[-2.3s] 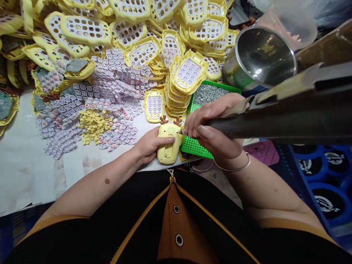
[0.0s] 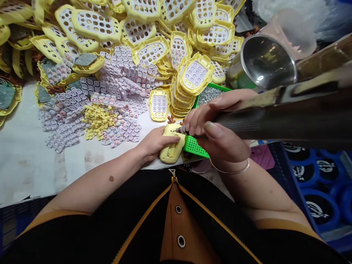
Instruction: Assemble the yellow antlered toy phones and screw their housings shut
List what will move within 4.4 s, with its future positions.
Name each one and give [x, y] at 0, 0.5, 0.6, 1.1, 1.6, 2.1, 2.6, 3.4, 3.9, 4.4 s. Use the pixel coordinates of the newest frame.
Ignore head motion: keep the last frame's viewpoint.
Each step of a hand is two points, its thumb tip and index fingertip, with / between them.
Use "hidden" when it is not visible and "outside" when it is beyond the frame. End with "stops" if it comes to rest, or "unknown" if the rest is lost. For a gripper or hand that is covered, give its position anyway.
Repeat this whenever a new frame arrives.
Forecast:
yellow antlered toy phone: [172, 142] [171, 145] [171, 145] [170, 134] stops
dark electric screwdriver: [265, 121] [236, 123] [236, 124] [298, 101] [293, 91] [289, 143] [270, 170] [300, 121] [284, 93] [288, 124]
left hand: [184, 140]/[182, 133] [182, 141]/[181, 136] [182, 142]/[180, 137] [178, 126]/[176, 119] [179, 131]/[172, 116] [177, 132]/[173, 119] [178, 133]/[174, 121] [181, 134]/[174, 121] [181, 133]/[174, 121] [179, 129]/[174, 121]
right hand: [202, 129]/[217, 105] [178, 135]/[190, 128] [178, 137]/[190, 130] [245, 105]/[253, 89] [229, 103]/[234, 92] [253, 140]/[269, 125] [210, 167]/[222, 158] [259, 123]/[270, 106] [230, 103]/[232, 91] [250, 123]/[262, 107]

